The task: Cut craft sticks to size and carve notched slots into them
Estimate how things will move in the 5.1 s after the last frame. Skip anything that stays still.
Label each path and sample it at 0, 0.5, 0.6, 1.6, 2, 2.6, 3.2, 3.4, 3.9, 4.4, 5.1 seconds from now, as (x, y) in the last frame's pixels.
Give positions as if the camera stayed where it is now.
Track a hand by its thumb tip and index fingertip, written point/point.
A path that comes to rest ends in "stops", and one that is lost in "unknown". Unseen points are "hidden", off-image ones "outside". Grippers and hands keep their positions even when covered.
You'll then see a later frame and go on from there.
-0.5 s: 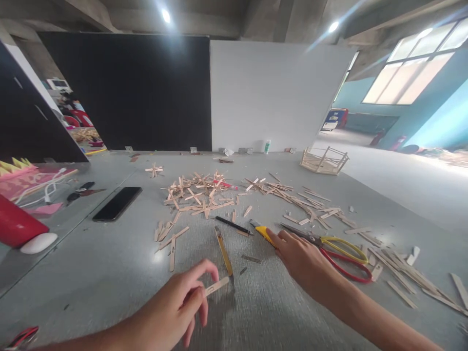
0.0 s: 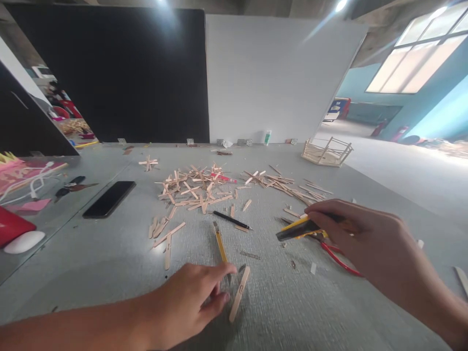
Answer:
notched wooden craft stick: (240, 293) (240, 293) (240, 293) (224, 273) (227, 270) (225, 278) (237, 281) (238, 281) (240, 283) (232, 275) (228, 275)
large yellow utility knife: (311, 225) (296, 220) (298, 220) (311, 242) (311, 243) (320, 257) (270, 259) (272, 257) (267, 254) (262, 233) (262, 213)
left hand: (225, 298)/(239, 279) (217, 285)/(238, 281) (213, 277)/(235, 274) (214, 270)/(219, 277) (207, 264)/(217, 273) (214, 283)/(231, 274) (197, 326)/(234, 275) (212, 304)/(234, 276) (220, 307)/(234, 275) (213, 302)/(234, 275) (215, 306)/(234, 274)
right hand: (309, 214)/(307, 217) (289, 219)/(302, 203) (287, 221)/(299, 209) (278, 237)/(287, 248) (278, 235)/(288, 248) (271, 244)/(272, 253) (228, 259)/(236, 270) (230, 260)/(237, 270) (227, 256)/(234, 265) (246, 224)/(246, 237) (270, 192)/(262, 215)

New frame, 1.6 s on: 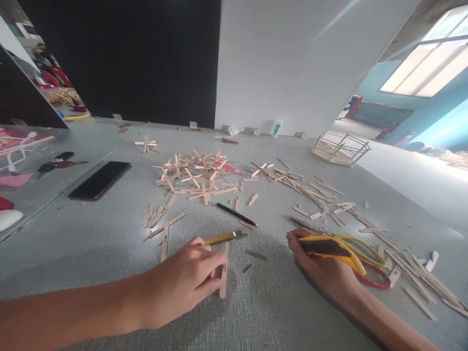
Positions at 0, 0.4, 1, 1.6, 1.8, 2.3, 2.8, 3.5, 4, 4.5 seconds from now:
notched wooden craft stick: (224, 270) (228, 267) (226, 275) (237, 278) (239, 279) (241, 282) (232, 272) (228, 272) (229, 272) (232, 271)
large yellow utility knife: (329, 249) (330, 250) (346, 270) (285, 266) (285, 262) (281, 259) (276, 235) (278, 211) (272, 212) (285, 245)
left hand: (217, 270)/(222, 278) (208, 263)/(219, 272) (216, 283)/(234, 275) (194, 328)/(238, 277) (212, 307)/(239, 278) (221, 312)/(238, 277) (214, 306)/(238, 277) (215, 308)/(238, 275) (211, 302)/(237, 275) (211, 308)/(237, 277)
right hand: (289, 238)/(297, 251) (289, 236)/(299, 251) (284, 247)/(283, 256) (234, 259)/(241, 271) (235, 260)/(241, 271) (232, 255)/(238, 265) (257, 223)/(255, 236) (290, 189)/(276, 213) (264, 207)/(262, 223) (248, 247)/(246, 248)

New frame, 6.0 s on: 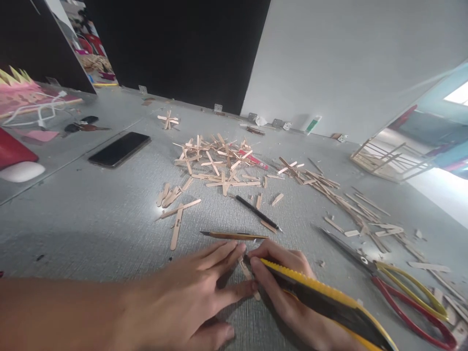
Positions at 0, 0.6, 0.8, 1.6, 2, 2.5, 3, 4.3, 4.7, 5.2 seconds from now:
large yellow utility knife: (320, 297) (323, 291) (319, 294) (319, 310) (318, 297) (319, 303) (322, 308) (324, 304) (327, 312) (328, 300)
left hand: (237, 332)/(260, 281) (236, 328)/(257, 274) stops
right hand: (254, 260)/(252, 273) (252, 256)/(259, 277) (251, 256)/(264, 281) (249, 261)/(265, 290) (247, 256)/(262, 282) (245, 259)/(262, 285) (248, 260)/(265, 290) (247, 258)/(264, 282) (248, 261)/(267, 284) (247, 256)/(262, 280)

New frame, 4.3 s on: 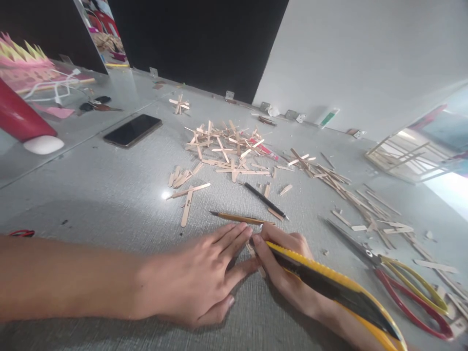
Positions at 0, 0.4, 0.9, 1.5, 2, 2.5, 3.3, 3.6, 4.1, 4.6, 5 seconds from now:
large yellow utility knife: (329, 283) (331, 289) (333, 277) (326, 282) (331, 288) (331, 278) (335, 290) (342, 291) (332, 279) (335, 297) (335, 276)

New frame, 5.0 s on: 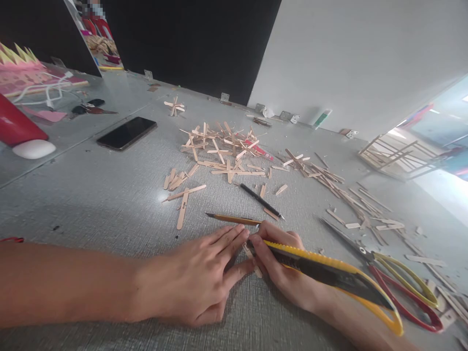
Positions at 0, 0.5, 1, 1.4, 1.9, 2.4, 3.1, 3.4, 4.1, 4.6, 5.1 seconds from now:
notched wooden craft stick: (251, 256) (250, 256) (251, 256) (250, 256) (239, 256) (227, 257) (230, 258) (247, 231) (234, 254) (232, 260) (233, 260)
slim yellow craft knife: (238, 219) (238, 219) (238, 219) (238, 219) (238, 219) (238, 219) (261, 215) (320, 242) (263, 270) (253, 270) (254, 271)
large yellow utility knife: (326, 274) (323, 271) (323, 278) (326, 281) (307, 301) (316, 259) (333, 256) stops
left hand: (233, 295)/(257, 256) (230, 295)/(257, 255) (230, 297)/(254, 257) (231, 301)/(254, 257) (231, 314)/(239, 279) (207, 257)/(205, 268) (212, 254)/(212, 261) (246, 236)/(230, 269) (226, 247)/(213, 272) (227, 254)/(209, 275) (225, 253)/(208, 273)
right hand: (251, 235)/(266, 258) (249, 235)/(262, 255) (248, 236)/(265, 258) (250, 239)/(268, 264) (261, 245)/(256, 244) (346, 237)/(310, 218) (261, 216)/(258, 225) (314, 245)/(300, 240) (281, 278)/(256, 260) (271, 280)/(247, 258) (274, 281)/(250, 259)

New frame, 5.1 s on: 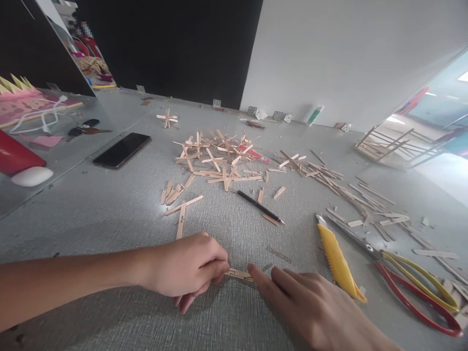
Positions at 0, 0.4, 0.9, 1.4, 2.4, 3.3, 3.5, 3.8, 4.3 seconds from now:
notched wooden craft stick: (233, 273) (233, 273) (234, 271) (234, 273) (235, 265) (233, 263) stops
slim yellow craft knife: (256, 283) (257, 282) (255, 281) (254, 281) hidden (240, 275) (240, 273) (240, 271) (242, 268)
right hand: (277, 293)/(251, 270) (280, 291)/(255, 269) (279, 291)/(253, 266) (281, 293)/(254, 270) (280, 268)/(266, 276) (267, 294)/(261, 303) (278, 275)/(264, 278) (267, 286)/(261, 292) (264, 279)/(261, 282)

